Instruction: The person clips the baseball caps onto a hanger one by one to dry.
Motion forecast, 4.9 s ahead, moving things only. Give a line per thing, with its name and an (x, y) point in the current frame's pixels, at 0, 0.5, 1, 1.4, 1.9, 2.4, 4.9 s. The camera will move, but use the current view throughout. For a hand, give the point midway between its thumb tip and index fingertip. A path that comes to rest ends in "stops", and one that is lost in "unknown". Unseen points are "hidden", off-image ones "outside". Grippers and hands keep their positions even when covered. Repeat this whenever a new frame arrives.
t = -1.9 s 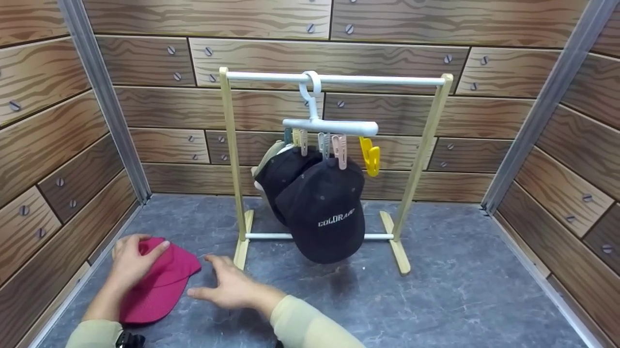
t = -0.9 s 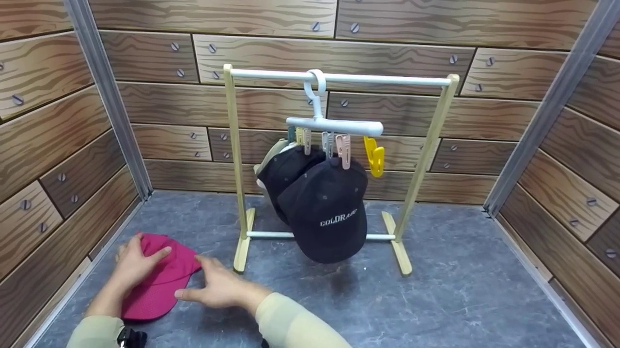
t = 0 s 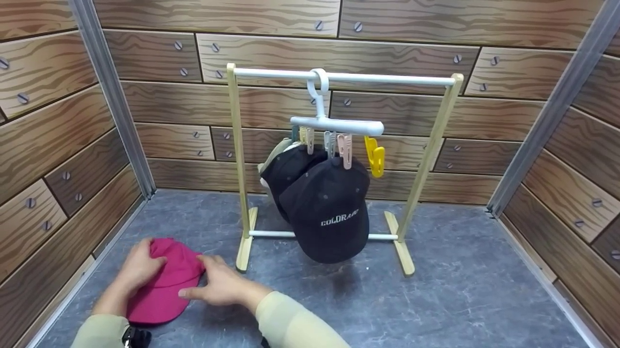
pink baseball cap: (165, 281) (172, 287) (178, 291) (187, 293) (193, 294) (202, 290) (237, 295)
left hand: (173, 249) (178, 253) (186, 255) (197, 255) (205, 256) (211, 256) (237, 256)
right hand: (202, 275) (212, 270) (221, 266) (229, 263) (233, 273) (243, 263) (268, 249)

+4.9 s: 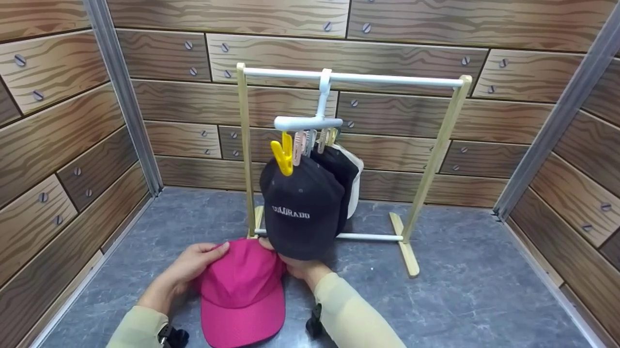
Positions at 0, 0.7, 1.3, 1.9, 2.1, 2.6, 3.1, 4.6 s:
pink baseball cap: (242, 292) (243, 294) (242, 292) (243, 291) (240, 292) (246, 292) (248, 292) (227, 291)
left hand: (243, 254) (244, 255) (243, 252) (242, 249) (242, 251) (247, 252) (247, 251) (219, 246)
right hand: (273, 247) (271, 248) (267, 245) (269, 245) (268, 247) (275, 251) (275, 250) (257, 248)

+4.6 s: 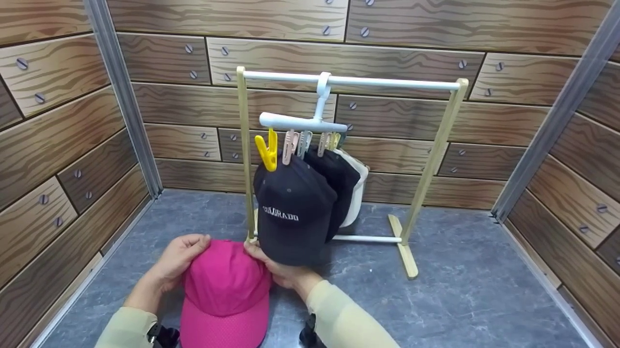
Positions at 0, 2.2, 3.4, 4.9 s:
pink baseball cap: (227, 293) (285, 301) (326, 297) (361, 293)
left hand: (219, 248) (281, 260) (316, 254) (353, 256)
right hand: (257, 250) (319, 254) (346, 253) (381, 244)

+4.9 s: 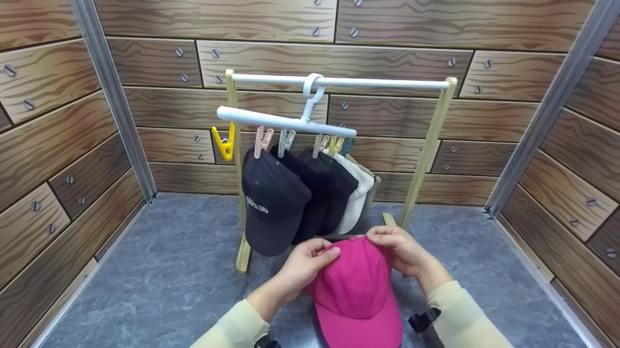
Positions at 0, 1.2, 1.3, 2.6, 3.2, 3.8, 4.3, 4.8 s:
pink baseball cap: (356, 291) (352, 268) (351, 266) (312, 236) (297, 230) (283, 231) (273, 236) (263, 238)
left hand: (347, 255) (345, 227) (344, 225) (306, 187) (289, 180) (280, 179) (278, 186) (266, 188)
right hand: (375, 242) (381, 214) (380, 212) (345, 181) (328, 174) (312, 174) (297, 180) (285, 184)

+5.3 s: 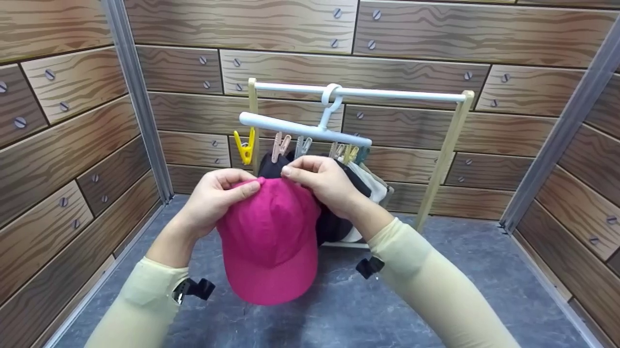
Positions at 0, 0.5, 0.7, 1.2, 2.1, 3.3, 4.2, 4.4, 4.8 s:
pink baseball cap: (268, 240) (257, 243) (253, 244) (252, 245) (258, 246) (273, 240) (276, 236) (278, 235) (279, 232)
yellow clothespin: (246, 147) (246, 147) (246, 147) (246, 145) (262, 146) (275, 157) (279, 163) stops
left hand: (272, 191) (261, 195) (257, 196) (254, 197) (260, 197) (278, 192) (281, 186) stops
right hand: (293, 178) (268, 160) (260, 156) (245, 152) (257, 151) (282, 164) stops

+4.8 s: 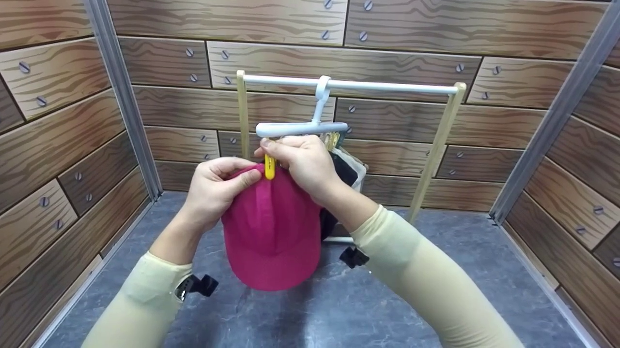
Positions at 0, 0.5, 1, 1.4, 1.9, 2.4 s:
yellow clothespin: (269, 160) (270, 158) (271, 158) (269, 162) (265, 168) (258, 166)
right hand: (271, 156) (270, 158) (273, 164) (276, 168) (287, 168) (315, 181)

